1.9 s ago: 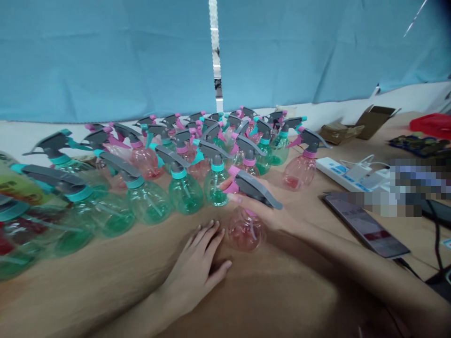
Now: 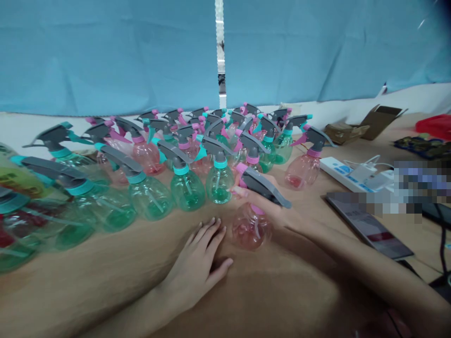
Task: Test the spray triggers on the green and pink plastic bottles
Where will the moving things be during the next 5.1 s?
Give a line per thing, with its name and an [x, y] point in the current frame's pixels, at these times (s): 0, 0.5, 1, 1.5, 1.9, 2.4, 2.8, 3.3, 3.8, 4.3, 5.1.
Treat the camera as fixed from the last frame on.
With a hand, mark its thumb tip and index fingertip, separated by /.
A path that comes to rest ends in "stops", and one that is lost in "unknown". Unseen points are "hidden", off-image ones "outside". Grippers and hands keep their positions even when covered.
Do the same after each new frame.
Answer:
pink spray bottle with grey trigger head: [254, 212] [253, 212] [256, 214] [303, 197] [285, 168] [279, 159] [249, 169] stops
pink spray bottle with grey trigger head: [309, 161] [309, 161] [309, 161] [309, 161] [309, 161] [309, 161] [309, 161] [307, 157] [306, 199] [251, 225] [206, 228]
left hand: [231, 260]/[226, 230] [230, 258]/[226, 230] [229, 258]/[225, 230] [235, 254]/[233, 230] [271, 239]/[267, 218] [286, 222]/[282, 205] [288, 220]/[286, 203] [295, 215]/[293, 201] [303, 231]/[290, 192] [256, 254]/[245, 208] [207, 262]/[200, 225]
right hand: [239, 194]/[240, 196] [236, 194]/[233, 194] [239, 220]/[242, 201] [287, 198]/[296, 192] [275, 163]/[283, 158] [270, 156]/[275, 152] [316, 167]/[315, 162] [299, 159]/[307, 150] [308, 209]/[312, 193] [244, 235]/[243, 196] [185, 211]/[184, 201]

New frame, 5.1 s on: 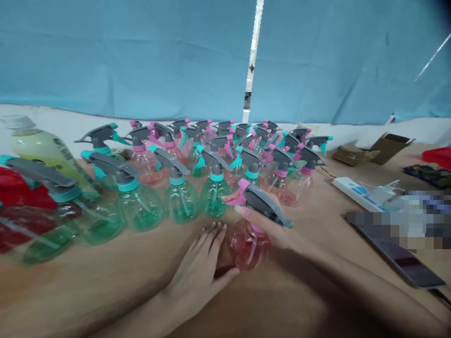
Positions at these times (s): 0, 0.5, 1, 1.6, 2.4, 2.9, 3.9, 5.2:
pink spray bottle with grey trigger head: [254, 231] [257, 222] [256, 222] [256, 222] [264, 229] [261, 226] stops
left hand: [235, 268]/[228, 230] [235, 268]/[227, 233] [236, 267]/[229, 235] [236, 267]/[230, 237] [239, 263]/[236, 240] [238, 264]/[236, 240] [235, 259]/[232, 235] [236, 260]/[233, 237]
right hand: [238, 212]/[233, 202] [241, 203]/[239, 199] [241, 207]/[237, 198] [242, 204]/[239, 199] [247, 213]/[252, 219] [244, 213]/[239, 199] [244, 208]/[242, 199] [248, 206]/[245, 207]

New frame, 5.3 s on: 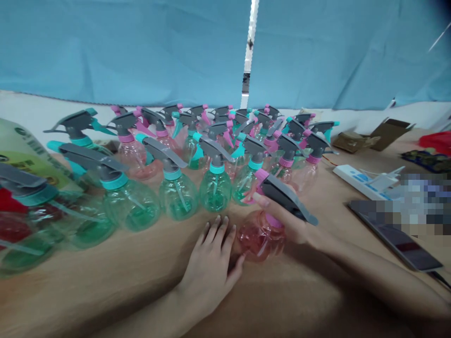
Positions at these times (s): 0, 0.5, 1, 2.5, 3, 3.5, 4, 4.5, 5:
right hand: [255, 199]/[254, 206] [253, 203]/[244, 194] [252, 204]/[244, 196] [254, 206]/[240, 193] unknown

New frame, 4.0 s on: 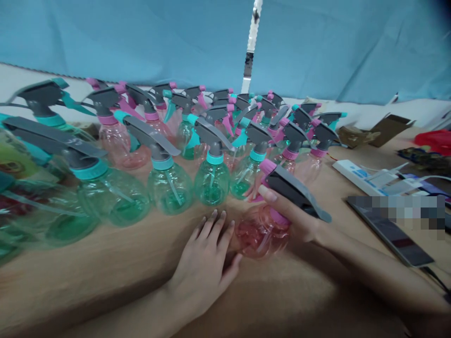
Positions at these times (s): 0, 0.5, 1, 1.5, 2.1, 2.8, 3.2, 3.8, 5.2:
right hand: [257, 193]/[252, 202] [258, 198]/[248, 191] [256, 197]/[246, 185] [256, 200]/[246, 188] [257, 200]/[247, 185] [256, 190]/[255, 198] [258, 194]/[249, 193] [256, 196]/[246, 186] [256, 197]/[247, 183]

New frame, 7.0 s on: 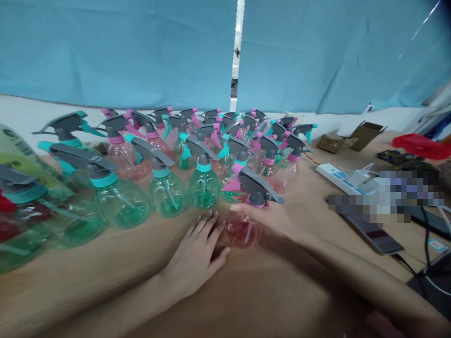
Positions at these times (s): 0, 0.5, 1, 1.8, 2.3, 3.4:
pink spray bottle with grey trigger head: [249, 212] [261, 224] [350, 223] [347, 165] [331, 156] [318, 199]
left hand: [227, 249]/[224, 226] [225, 245]/[224, 226] [233, 238]/[230, 219] [303, 219]/[299, 206] [312, 215]/[309, 203] [101, 323]/[111, 286]
right hand: [232, 205]/[232, 201] [235, 223]/[236, 204] [281, 236]/[272, 206] [321, 174]/[321, 165] [310, 164]/[308, 154] [119, 281]/[114, 269]

